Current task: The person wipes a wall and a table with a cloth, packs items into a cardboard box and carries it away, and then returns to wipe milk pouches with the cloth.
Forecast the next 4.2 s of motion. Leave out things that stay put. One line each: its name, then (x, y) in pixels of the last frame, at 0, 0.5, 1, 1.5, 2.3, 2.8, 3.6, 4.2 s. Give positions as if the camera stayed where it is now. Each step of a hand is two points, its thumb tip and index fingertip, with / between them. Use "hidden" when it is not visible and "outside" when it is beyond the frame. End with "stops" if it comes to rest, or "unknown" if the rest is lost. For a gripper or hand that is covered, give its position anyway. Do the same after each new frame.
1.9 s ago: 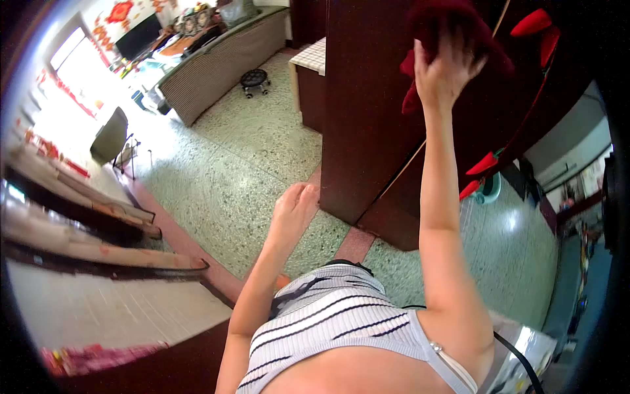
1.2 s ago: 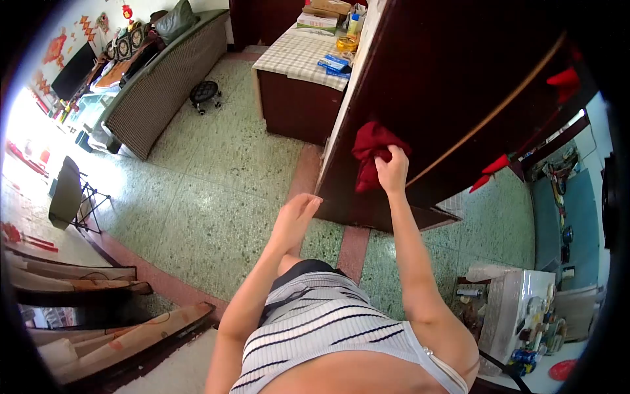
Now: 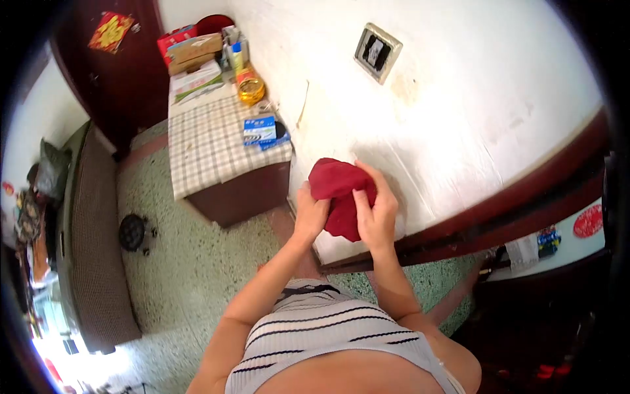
dark red cloth: (341, 193) (325, 156) (393, 176) (396, 193) (377, 121) (371, 117) (421, 142) (427, 164)
left hand: (331, 182)/(334, 177) (316, 139)/(335, 134) (409, 197)/(402, 174) (411, 228)/(412, 207) (386, 130)/(378, 101) (371, 123)/(370, 90) (444, 147)/(439, 113) (447, 205)/(466, 180)
right hand: (357, 187)/(362, 164) (372, 182)/(375, 166) (429, 226)/(428, 215) (435, 227)/(434, 216) (432, 219)/(435, 208) (430, 224)/(433, 212) (432, 237)/(443, 221) (429, 237)/(455, 214)

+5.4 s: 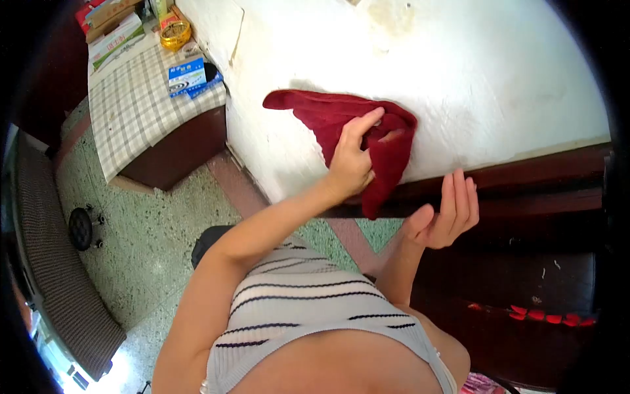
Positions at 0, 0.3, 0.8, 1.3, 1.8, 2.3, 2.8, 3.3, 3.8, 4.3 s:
dark red cloth: (362, 136) (316, 140) (344, 131) (351, 149) (310, 89) (298, 65) (281, 41) (255, 2) (236, 15) (233, 32)
left hand: (385, 154)/(390, 130) (330, 137)/(307, 114) (368, 149)/(379, 129) (382, 180)/(398, 163) (303, 82)/(322, 70) (310, 60)/(299, 33) (310, 39)/(305, 9) outside (227, 6)/(224, 5) (212, 26)/(221, 18)
right hand: (434, 204)/(451, 173) (436, 202)/(448, 175) (436, 194)/(441, 170) (435, 198)/(442, 173) (433, 194)/(440, 170) (377, 128)/(385, 106) (367, 111)/(369, 95) (345, 77)/(344, 67) (324, 63)/(324, 54) (297, 39)/(294, 32)

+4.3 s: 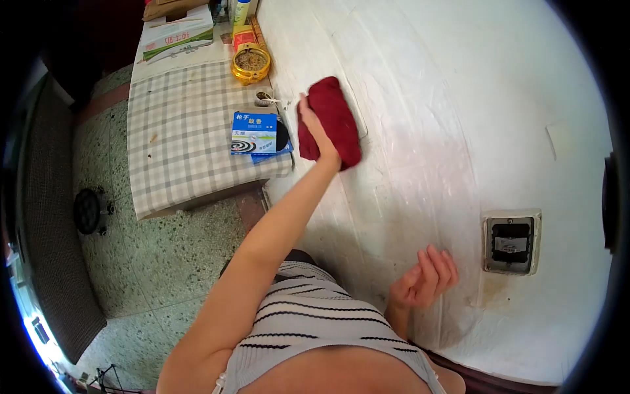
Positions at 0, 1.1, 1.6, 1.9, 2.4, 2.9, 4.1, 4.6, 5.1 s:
dark red cloth: (330, 122) (342, 141) (322, 123) (330, 139) (335, 191) (360, 181) (371, 238) (363, 268) (360, 250)
left hand: (310, 103)/(321, 92) (361, 133)/(345, 111) (325, 116)/(323, 107) (319, 131)/(328, 121) (327, 185)/(340, 175) (377, 189)/(375, 172) (362, 227)/(377, 218) (353, 259)/(368, 246) (351, 250)/(365, 241)
right hand: (422, 265)/(422, 253) (404, 221)/(401, 207) (397, 204)/(394, 192) (400, 205)/(396, 193) (411, 260)/(412, 246) (416, 290)/(429, 279) (416, 328)/(418, 319) (424, 344)/(425, 336) (423, 343)/(423, 336)

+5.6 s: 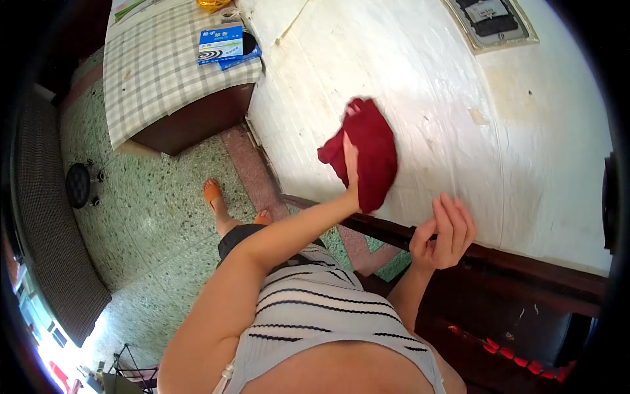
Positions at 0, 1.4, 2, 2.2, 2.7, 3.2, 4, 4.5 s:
dark red cloth: (364, 151) (323, 142) (284, 77) (291, 91) (292, 100) (288, 91) (316, 152) (332, 159)
left hand: (355, 147)/(368, 134) (319, 145)/(317, 133) (287, 69)/(283, 54) (285, 86)/(291, 72) (288, 94)/(293, 80) (289, 86)/(287, 70) (324, 160)/(320, 140) (344, 176)/(331, 156)
right hand: (439, 215)/(439, 200) (435, 193)/(435, 175) (429, 176)/(428, 161) (429, 175)/(428, 160) (428, 173)/(428, 161) (428, 173)/(429, 162) (339, 199)/(340, 176) (351, 195)/(353, 176)

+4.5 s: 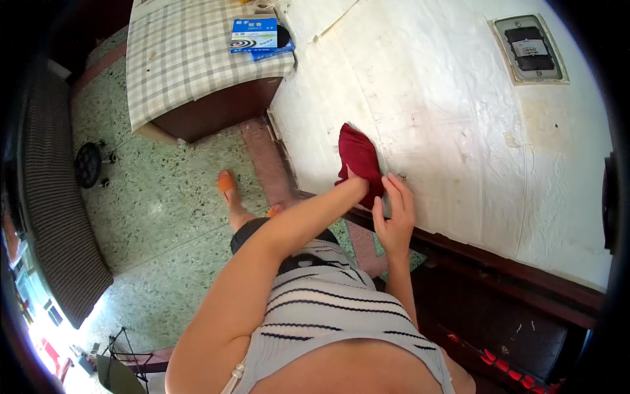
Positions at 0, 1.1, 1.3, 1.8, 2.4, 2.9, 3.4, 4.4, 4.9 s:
dark red cloth: (359, 161) (259, 116) (251, 108) (222, 60) (185, 49) (163, 37) (187, 27) (222, 84) (188, 79)
left hand: (369, 178)/(359, 157) (267, 97)/(269, 79) (241, 77)/(242, 68) (168, 63)/(167, 62) (157, 70)/(151, 58) (161, 65)/(154, 56) (164, 63)/(152, 55) (169, 86)/(156, 74) (172, 90)/(158, 77)
right hand: (383, 198)/(388, 180) (277, 87)/(258, 86) (258, 74)/(241, 74) (212, 43)/(210, 39) (169, 57)/(175, 35) (146, 35)/(155, 30) (177, 21)/(182, 11) (210, 79)/(225, 69) (180, 84)/(181, 70)

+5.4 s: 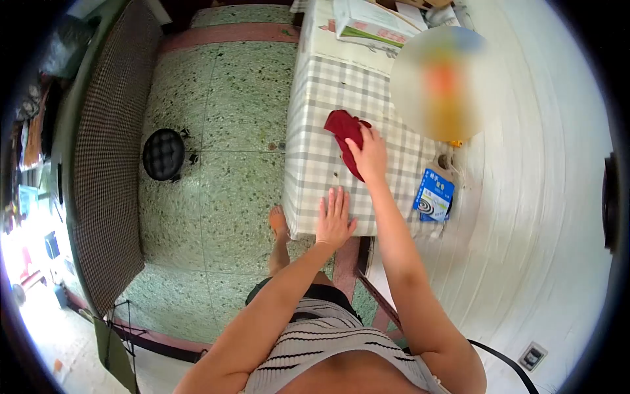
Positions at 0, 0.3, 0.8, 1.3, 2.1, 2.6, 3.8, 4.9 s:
dark red cloth: (350, 139) (350, 146) (342, 139) (350, 141) (331, 161) stops
checkered tablecloth: (352, 113) (352, 113) (352, 113) (352, 113) (352, 113) (364, 125) (358, 130) (354, 133)
right hand: (348, 139)/(360, 124) (349, 146)/(359, 130) (342, 138)/(351, 116) (353, 142)/(359, 120) (332, 188)/(332, 164) (399, 164)/(413, 149) (437, 227)/(432, 230) (441, 230)/(435, 232)

